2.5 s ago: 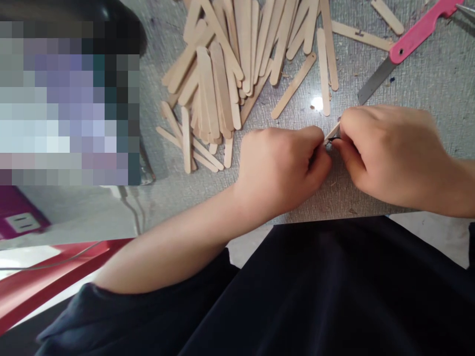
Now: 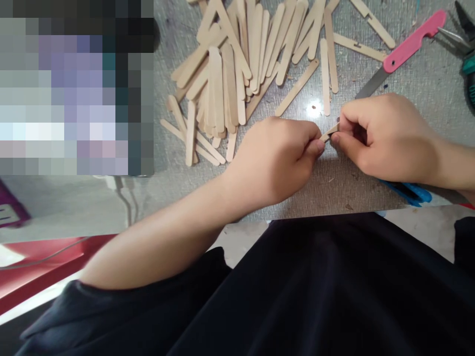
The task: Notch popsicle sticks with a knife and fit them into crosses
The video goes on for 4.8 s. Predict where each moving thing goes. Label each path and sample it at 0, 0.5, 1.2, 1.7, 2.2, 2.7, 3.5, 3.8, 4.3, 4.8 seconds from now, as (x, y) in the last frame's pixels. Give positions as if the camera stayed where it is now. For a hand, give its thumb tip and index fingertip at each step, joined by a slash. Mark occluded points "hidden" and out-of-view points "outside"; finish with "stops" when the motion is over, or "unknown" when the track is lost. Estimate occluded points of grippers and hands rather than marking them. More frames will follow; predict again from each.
wooden popsicle stick: (327, 134) (328, 135) (328, 136) (329, 136) (344, 154) (363, 178) (339, 145) (339, 148) (333, 147) (328, 128)
blue and black utility knife: (381, 173) (376, 172) (380, 171) (380, 171) (371, 187) (382, 181) (375, 173) (381, 186) (386, 183) (371, 178)
right hand: (341, 138)/(353, 145) (340, 139)/(341, 148) (341, 140)/(345, 146) (341, 140)/(346, 148) (364, 187)/(382, 208) (365, 191)/(377, 204) (353, 153)/(353, 162) (360, 158)/(352, 163) (351, 158)/(351, 165) (342, 137)/(362, 145)

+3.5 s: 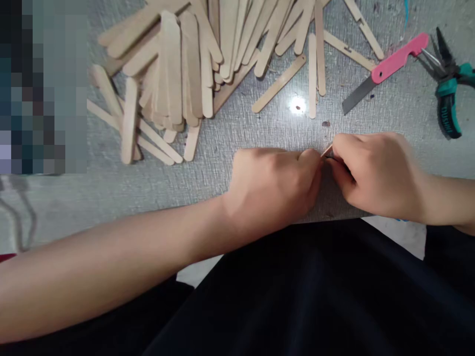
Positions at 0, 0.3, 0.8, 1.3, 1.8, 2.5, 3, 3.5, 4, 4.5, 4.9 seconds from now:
wooden popsicle stick: (324, 152) (324, 156) (318, 153) (314, 134) (321, 144) (321, 144) (319, 144) (318, 144) (319, 148) (317, 143) (318, 143)
blue and black utility knife: (358, 182) (362, 195) (367, 193) (355, 189) (359, 188) (374, 178) (372, 175) (368, 173) (373, 181) (373, 174) (374, 178)
left hand: (309, 162)/(294, 189) (312, 162)/(291, 192) (306, 163)/(285, 179) (300, 148)/(305, 150) (318, 166)/(332, 139) (320, 114)/(314, 131) (306, 133)/(318, 142) (308, 137)/(316, 146) (313, 133)/(317, 135) (330, 134)/(314, 131) (320, 130)/(317, 126)
right hand: (337, 161)/(336, 169) (344, 165)/(336, 170) (335, 165)/(334, 172) (328, 144)/(348, 155) (329, 140)/(319, 155) (338, 146)/(348, 152) (335, 145)/(335, 151) (331, 143)/(331, 146) (342, 147)/(339, 150) (341, 142)/(339, 149) (342, 146)/(341, 154)

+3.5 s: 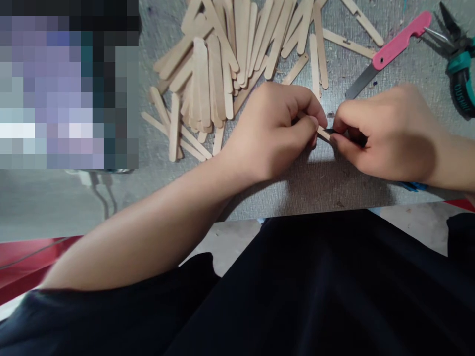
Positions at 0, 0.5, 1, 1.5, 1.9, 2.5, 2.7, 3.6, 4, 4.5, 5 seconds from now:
wooden popsicle stick: (323, 133) (324, 137) (320, 130) (322, 132) (324, 133) (327, 136) (327, 134) (327, 131) (327, 130) (326, 125) (325, 124)
blue and black utility knife: (377, 160) (383, 169) (381, 160) (383, 164) (386, 167) (378, 168) (378, 169) (376, 166) (376, 166) (375, 162) (376, 161)
left hand: (312, 128)/(321, 135) (318, 124)/(321, 124) (332, 121)/(317, 119) (323, 119)/(320, 115) (320, 114)/(326, 122) (326, 140)/(318, 148) (324, 141)/(318, 147) (316, 145)/(322, 140) (321, 145)/(321, 142) (318, 139)/(315, 142) (309, 134)/(316, 137)
right hand: (337, 133)/(338, 137) (348, 137)/(346, 140) (345, 130)/(345, 138) (347, 135)/(348, 144) (348, 136)/(348, 143) (348, 140)/(346, 144) (348, 140)/(346, 144) (347, 132)/(338, 136) (349, 131)/(339, 136) (343, 130)/(342, 135) (343, 135)/(348, 130)

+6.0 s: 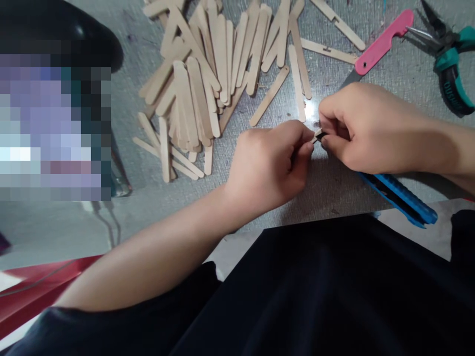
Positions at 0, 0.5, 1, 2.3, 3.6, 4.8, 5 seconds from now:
wooden popsicle stick: (316, 134) (324, 144) (336, 160) (315, 136) (317, 146) (315, 141) (314, 141)
blue and black utility knife: (377, 181) (360, 177) (375, 179) (370, 173) (394, 178) (383, 175) (379, 175)
right hand: (334, 152)/(340, 143) (356, 188)/(368, 208) (342, 168)/(363, 181) (330, 148)/(337, 146) (335, 150)/(349, 147) (330, 149)/(344, 147) (326, 149)/(341, 146)

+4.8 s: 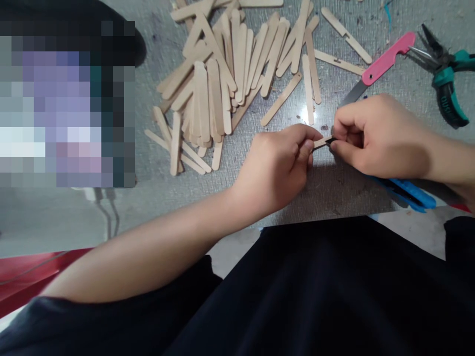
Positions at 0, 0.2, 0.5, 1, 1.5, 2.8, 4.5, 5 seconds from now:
wooden popsicle stick: (321, 143) (320, 143) (320, 142) (321, 145) (320, 145) (293, 112) (317, 105) (344, 121)
blue and black utility knife: (384, 178) (380, 178) (379, 179) (382, 194) (389, 186) (375, 163) stops
left hand: (305, 143)/(320, 148) (305, 144)/(321, 148) (307, 145)/(321, 150) (307, 146)/(316, 155) (304, 147)/(314, 155) (291, 93)/(290, 140) (295, 109)/(290, 141) (330, 127)/(328, 142)
right hand: (335, 151)/(349, 150) (331, 152)/(346, 149) (331, 152)/(347, 149) (335, 156)/(350, 151) (326, 152)/(352, 149) (348, 102)/(355, 108) unknown

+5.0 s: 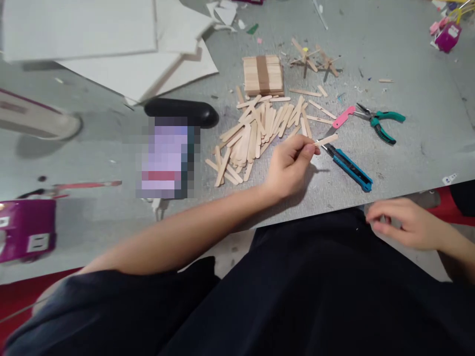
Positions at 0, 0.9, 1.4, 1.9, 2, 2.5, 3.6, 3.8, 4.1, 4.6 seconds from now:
wooden popsicle stick: (321, 142) (303, 170) (301, 173) (302, 171) (301, 171) (302, 172) (304, 173) (304, 172) (302, 170) (302, 166)
blue and black utility knife: (348, 166) (346, 157) (338, 175) (335, 175) (335, 175) (335, 174) (337, 174) (337, 173) (339, 167) (339, 161)
left hand: (314, 145)/(315, 156) (296, 172)/(299, 166) (296, 178)/(300, 181) (293, 182)/(301, 177) (294, 183)/(301, 177) (299, 179)/(304, 176) (302, 179)/(304, 175) (301, 179)/(305, 176) (301, 176)/(307, 171) (300, 172)/(306, 166)
right hand: (366, 219)/(361, 217) (330, 170)/(335, 168) (321, 181)/(331, 175) (317, 179)/(329, 175) (317, 180)/(329, 174) (316, 180)/(329, 175) (316, 178)/(330, 178) (317, 178)/(331, 176) (317, 176)/(328, 168) (314, 175)/(327, 164)

